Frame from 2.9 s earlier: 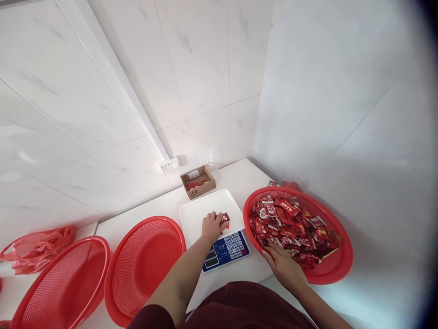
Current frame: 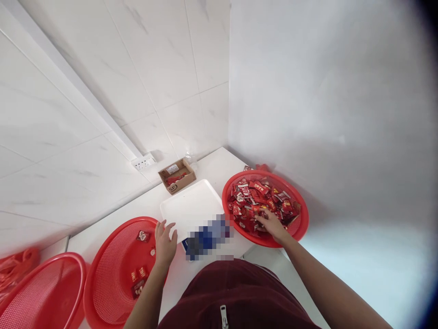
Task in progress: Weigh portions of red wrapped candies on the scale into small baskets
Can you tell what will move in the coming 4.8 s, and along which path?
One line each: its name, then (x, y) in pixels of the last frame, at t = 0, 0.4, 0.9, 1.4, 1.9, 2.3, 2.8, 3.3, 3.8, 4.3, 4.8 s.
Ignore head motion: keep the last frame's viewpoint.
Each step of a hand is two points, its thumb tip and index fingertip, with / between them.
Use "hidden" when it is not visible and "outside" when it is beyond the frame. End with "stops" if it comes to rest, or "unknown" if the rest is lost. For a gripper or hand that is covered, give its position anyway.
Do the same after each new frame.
handful of red and white wrapped candies: (257, 211) (241, 204) (207, 212) (195, 205) (197, 210) stops
few red wrapped candies: hidden hidden hidden hidden hidden hidden hidden hidden hidden (241, 217) (217, 229)
left hand: (173, 230)/(175, 224) (218, 228)/(212, 213) (203, 214)/(204, 210) (188, 207)/(187, 208) (188, 213)/(188, 211) (182, 226)/(182, 225) (186, 232)/(186, 231) (189, 233)/(188, 231) (190, 234)/(188, 232) (200, 233)/(199, 231) (210, 227)/(215, 228)
right hand: (255, 215)/(255, 211) (242, 208)/(244, 204) (204, 212)/(206, 211) (202, 206)/(204, 198) (241, 217)/(239, 212) (246, 231)/(241, 226) (239, 227)/(235, 221) (245, 225)/(239, 219) (240, 227)/(239, 226) (237, 218)/(239, 221) (215, 227)/(211, 221)

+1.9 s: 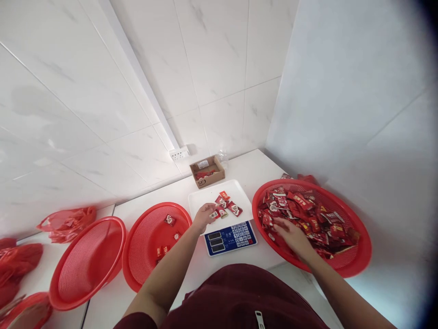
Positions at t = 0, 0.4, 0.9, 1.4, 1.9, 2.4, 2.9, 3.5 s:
few red wrapped candies: hidden hidden hidden hidden hidden (274, 226) (246, 231) (197, 226)
left hand: (216, 208)/(216, 206) (209, 218)/(208, 218) (212, 225)/(211, 224) (215, 227)/(213, 225) (216, 228)/(213, 226) (227, 230)/(225, 228) (238, 226)/(243, 229) (193, 218)/(198, 219)
right hand: (273, 226)/(270, 220) (276, 243)/(269, 235) (268, 236)/(263, 229) (276, 236)/(269, 228) (270, 236)/(268, 235) (269, 226)/(271, 230) (245, 228)/(240, 222) (285, 239)/(280, 230)

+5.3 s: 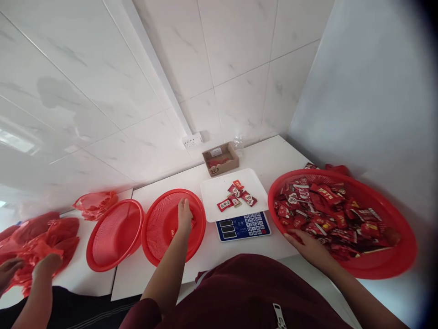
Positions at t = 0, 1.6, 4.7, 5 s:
small red plastic basket: (172, 227) (174, 222) (147, 227) (147, 227)
small red plastic basket: (116, 235) (116, 235) (173, 208) (174, 208)

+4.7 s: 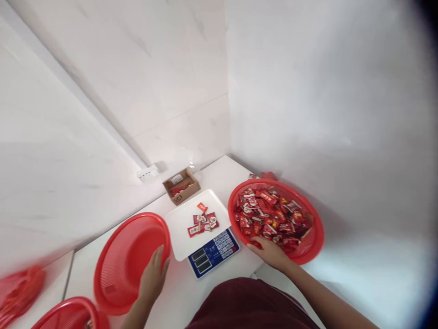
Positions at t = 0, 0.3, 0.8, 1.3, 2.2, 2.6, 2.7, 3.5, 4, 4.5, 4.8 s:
handful of red and white wrapped candies: (203, 221) (206, 219) (207, 215) (171, 218) (150, 265) stops
long red and white patterned candy packet: hidden hidden hidden hidden hidden hidden hidden hidden hidden (278, 232) (266, 231)
left hand: (169, 257)/(167, 243) (209, 233)/(200, 213) (211, 219)/(208, 216) (175, 220)/(175, 222) (188, 253)/(184, 242) (195, 250)/(193, 240) (195, 251)/(194, 242) (197, 254)/(196, 246) (216, 249)/(214, 241) (263, 248)/(259, 240) (277, 246)/(271, 239)
right hand: (248, 244)/(248, 242) (248, 244)/(248, 244) (247, 244)/(248, 244) (247, 244)/(248, 244) (254, 241)/(250, 242) (252, 240)/(243, 228) (255, 243)/(245, 234) (260, 247)/(249, 237) (258, 234)/(255, 234) (272, 205)/(276, 220) (263, 211)/(260, 220)

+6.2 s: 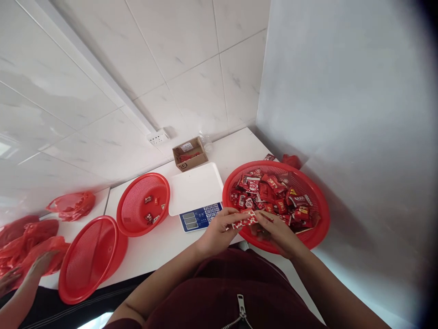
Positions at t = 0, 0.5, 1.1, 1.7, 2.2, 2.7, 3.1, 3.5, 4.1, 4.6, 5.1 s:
long red and white patterned candy packet: (242, 220) (247, 221) (246, 227) (234, 223) (237, 224) (240, 224) (236, 221) (232, 219) stops
red and gold wrapped candy: (263, 215) (272, 220) (266, 222) (255, 222) (259, 223) (261, 223) (256, 220) (250, 216) (250, 217) stops
left hand: (244, 227)/(252, 218) (243, 221)/(245, 209) (247, 229)/(242, 227) (233, 215)/(234, 229) (235, 219)/(239, 232) (237, 218)/(240, 232) (233, 215)/(237, 228) (229, 213)/(233, 227) (229, 215)/(233, 229) (233, 218)/(237, 230) (228, 215)/(236, 230)
right hand: (256, 215)/(253, 222) (256, 218)/(262, 225) (249, 220)/(253, 228) (238, 221)/(244, 229) (242, 219)/(252, 230) (244, 219)/(252, 230) (239, 216)/(252, 228) (234, 213)/(245, 224) (234, 214)/(244, 224) (235, 214)/(246, 226) (235, 218)/(246, 229)

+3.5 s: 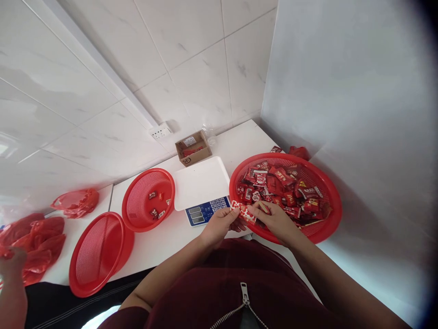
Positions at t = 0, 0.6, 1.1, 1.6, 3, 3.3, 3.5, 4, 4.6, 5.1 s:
long red and white patterned candy packet: (244, 212) (244, 213) (243, 214) (244, 215) (235, 221) (230, 217) (224, 218) (213, 214) (208, 204) (201, 202)
red and gold wrapped candy: (264, 208) (263, 209) (264, 209) (266, 212) (259, 219) (251, 216) (245, 218) (233, 213) (226, 205) (217, 207)
left hand: (241, 206)/(244, 220) (240, 207)/(244, 222) (245, 210)/(248, 223) (241, 208)/(248, 222) (225, 201)/(238, 223) (228, 210)/(230, 222) (215, 201)/(226, 223) (204, 199)/(211, 218) (199, 193)/(207, 207) (199, 203)/(201, 206)
right hand: (247, 206)/(257, 217) (247, 207)/(257, 217) (248, 207)/(259, 218) (248, 211)/(258, 222) (240, 215)/(251, 227) (234, 212)/(240, 224) (226, 217)/(232, 226) (215, 213)/(221, 221) (208, 203)/(217, 213) (201, 204)/(208, 207)

